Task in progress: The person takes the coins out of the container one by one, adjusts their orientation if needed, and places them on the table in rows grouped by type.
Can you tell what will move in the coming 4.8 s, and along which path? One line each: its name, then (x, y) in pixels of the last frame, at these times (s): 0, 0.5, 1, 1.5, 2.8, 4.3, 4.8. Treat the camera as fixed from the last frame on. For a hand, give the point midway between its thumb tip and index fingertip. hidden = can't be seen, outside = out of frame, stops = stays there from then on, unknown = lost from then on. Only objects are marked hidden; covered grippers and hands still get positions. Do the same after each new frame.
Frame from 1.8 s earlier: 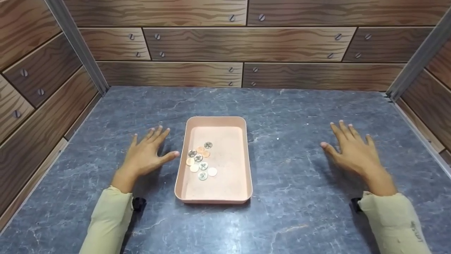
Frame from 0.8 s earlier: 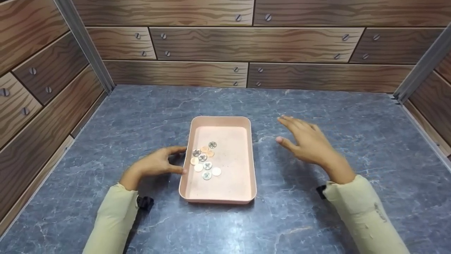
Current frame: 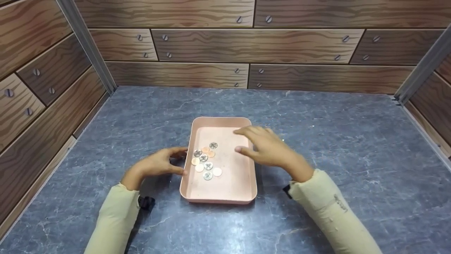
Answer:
copper coin: (217, 172) (217, 172) (217, 172) (217, 172) (218, 172) (217, 173) (227, 159)
right hand: (241, 143) (228, 161) (224, 172) (226, 173) (227, 174) (227, 175) (235, 162)

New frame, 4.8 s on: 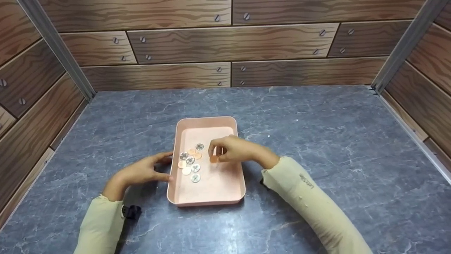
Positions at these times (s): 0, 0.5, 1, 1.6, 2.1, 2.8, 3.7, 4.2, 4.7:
copper coin: (214, 159) (227, 146) (240, 136) (250, 135) (255, 139) stops
right hand: (222, 162) (233, 149) (246, 139) (257, 139) (260, 142) (263, 144) (264, 140) (254, 137) (231, 145)

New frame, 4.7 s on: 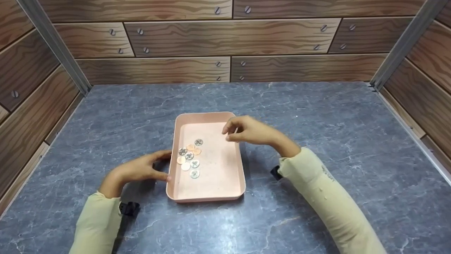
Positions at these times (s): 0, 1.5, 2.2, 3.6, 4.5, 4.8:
silver coin: (195, 174) (195, 174) (195, 174) (196, 176) (203, 162) (213, 152)
right hand: (231, 140) (208, 174) (205, 176) (209, 177) (213, 165) (222, 156)

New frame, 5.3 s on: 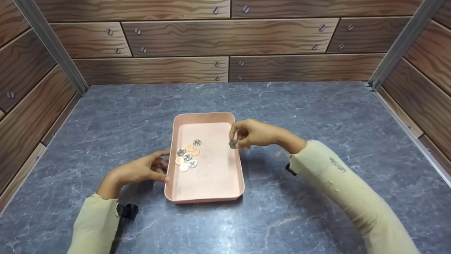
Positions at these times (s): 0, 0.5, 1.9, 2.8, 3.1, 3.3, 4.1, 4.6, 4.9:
silver coin: (233, 144) (251, 143) (259, 151) stops
right hand: (241, 148) (257, 147) (266, 155) (267, 143) (257, 133) (248, 131) (209, 143) (198, 148) (197, 149)

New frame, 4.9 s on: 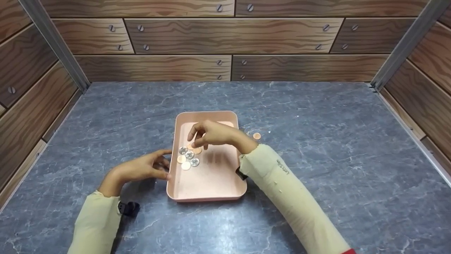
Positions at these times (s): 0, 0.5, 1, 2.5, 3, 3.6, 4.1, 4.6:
silver coin: (195, 162) (195, 162) (195, 162) (194, 162) (195, 163) (195, 164) (194, 161) (202, 144)
right hand: (199, 148) (201, 153) (202, 164) (204, 166) (204, 166) (204, 166) (205, 162) (210, 148)

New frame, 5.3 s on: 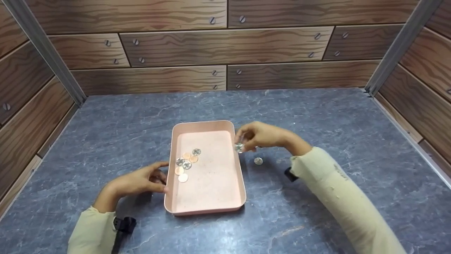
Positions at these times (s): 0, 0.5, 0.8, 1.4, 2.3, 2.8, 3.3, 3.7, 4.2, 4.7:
silver coin: (240, 147) (264, 153) (271, 158) stops
right hand: (246, 151) (270, 156) (276, 161) (277, 163) (277, 163) (278, 146) (253, 136) (221, 142) (198, 150) (187, 168)

